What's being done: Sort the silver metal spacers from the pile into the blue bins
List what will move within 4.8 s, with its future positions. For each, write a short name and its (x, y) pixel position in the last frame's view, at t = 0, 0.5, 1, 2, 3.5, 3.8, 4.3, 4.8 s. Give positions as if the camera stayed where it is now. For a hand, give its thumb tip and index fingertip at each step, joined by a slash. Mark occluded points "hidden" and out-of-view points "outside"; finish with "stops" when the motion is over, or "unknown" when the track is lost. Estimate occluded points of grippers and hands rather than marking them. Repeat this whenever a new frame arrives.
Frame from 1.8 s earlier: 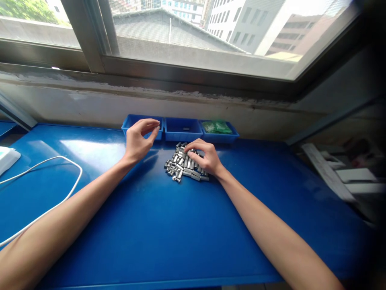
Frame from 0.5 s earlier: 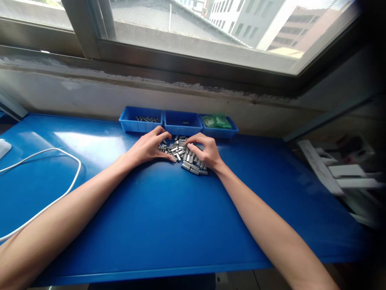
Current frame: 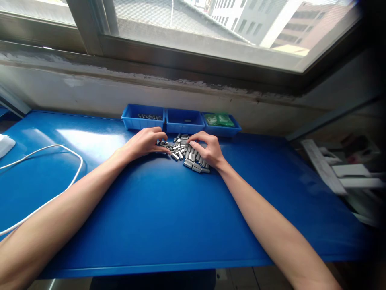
small silver metal spacer: hidden hidden (162, 145) (158, 119) hidden hidden hidden hidden
left hand: (171, 153)/(166, 142) (166, 130)/(160, 135) (161, 146)/(164, 145) (163, 114)/(157, 115) (173, 130)/(172, 131) (173, 128)/(172, 129) (165, 114)/(162, 113) (163, 142)/(170, 140)

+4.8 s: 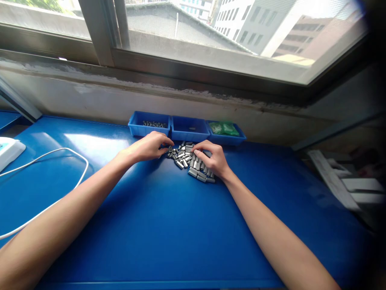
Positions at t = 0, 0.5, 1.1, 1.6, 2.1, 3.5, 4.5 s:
small silver metal spacer: (171, 148) (174, 143) (166, 123) hidden hidden hidden hidden
left hand: (167, 149)/(174, 147) (178, 144)/(174, 145) (168, 121)/(162, 120) (181, 164)/(183, 163) (185, 154)/(182, 153) (183, 163)/(184, 163) (174, 125)/(170, 127)
right hand: (195, 150)/(193, 153) (196, 151)/(193, 153) (195, 149)/(193, 147) (195, 150)/(192, 149) (194, 150)/(192, 149) (198, 140)/(196, 138) (194, 151)/(191, 151)

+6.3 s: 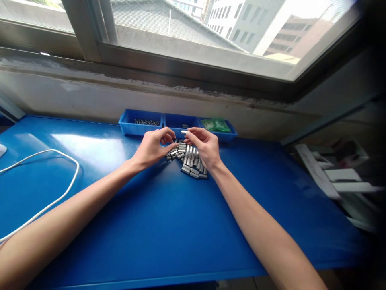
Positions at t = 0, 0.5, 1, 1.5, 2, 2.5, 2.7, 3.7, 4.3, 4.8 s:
small silver metal spacer: hidden hidden hidden hidden hidden hidden hidden (173, 141) (165, 130) hidden
left hand: (178, 147)/(176, 141) (180, 163)/(183, 161) (182, 160)/(181, 160) (182, 141)/(178, 141) (154, 113)/(149, 106) (175, 152)/(175, 148) (171, 162)/(174, 154) (173, 146)/(172, 141) (168, 130)/(163, 127) (154, 114)/(151, 110)
right hand: (187, 134)/(187, 132) (191, 139)/(189, 136) (189, 144)/(187, 142) (189, 147)/(185, 147) stops

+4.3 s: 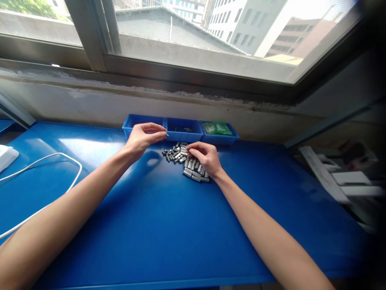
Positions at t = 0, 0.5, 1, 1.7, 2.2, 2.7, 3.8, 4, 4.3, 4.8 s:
small silver metal spacer: hidden hidden (166, 155) (175, 150) (153, 120) hidden hidden hidden hidden hidden
small silver metal spacer: hidden hidden hidden hidden hidden (166, 153) (164, 133) hidden hidden hidden
left hand: (169, 134)/(165, 131) (156, 119)/(153, 115) (162, 156)/(168, 154) (175, 156)/(177, 146) (158, 123)/(154, 121) (166, 155)/(172, 153) (168, 130)/(163, 130) (160, 124)/(157, 119) (170, 143)/(171, 140) (169, 154)/(173, 154)

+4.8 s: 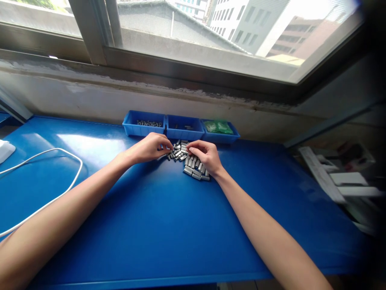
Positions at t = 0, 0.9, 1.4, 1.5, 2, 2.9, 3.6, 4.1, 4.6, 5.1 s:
small silver metal spacer: hidden (167, 150) (174, 140) (165, 126) hidden hidden hidden hidden hidden hidden
small silver metal spacer: hidden hidden hidden hidden hidden (165, 146) (166, 127) hidden hidden hidden
small silver metal spacer: hidden hidden hidden hidden hidden hidden hidden hidden (170, 152) (180, 146)
left hand: (170, 151)/(174, 152) (168, 151)/(168, 151) (175, 142)/(171, 138) (169, 128)/(163, 127) (171, 141)/(175, 140) (165, 147)/(167, 148) (168, 125)/(165, 125) (172, 147)/(176, 145) (167, 152)/(172, 155) (180, 149)/(180, 147)

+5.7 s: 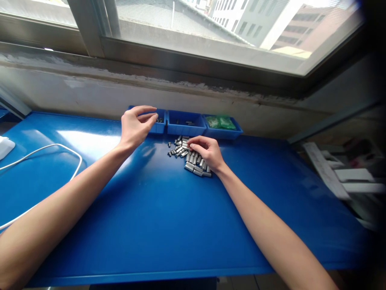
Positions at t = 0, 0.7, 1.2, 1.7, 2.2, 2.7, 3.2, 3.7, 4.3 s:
small silver metal spacer: hidden (170, 146) (178, 145) hidden hidden hidden hidden hidden hidden
small silver metal spacer: hidden hidden hidden hidden hidden hidden hidden (170, 147) (157, 117)
left hand: (160, 115)/(157, 111) (169, 146)/(174, 146) (179, 149)/(176, 146) (161, 118)/(156, 110) (177, 154)/(182, 152) (175, 151)/(176, 144) (174, 149)/(175, 144) (171, 147)/(171, 140) (159, 119)/(156, 114)

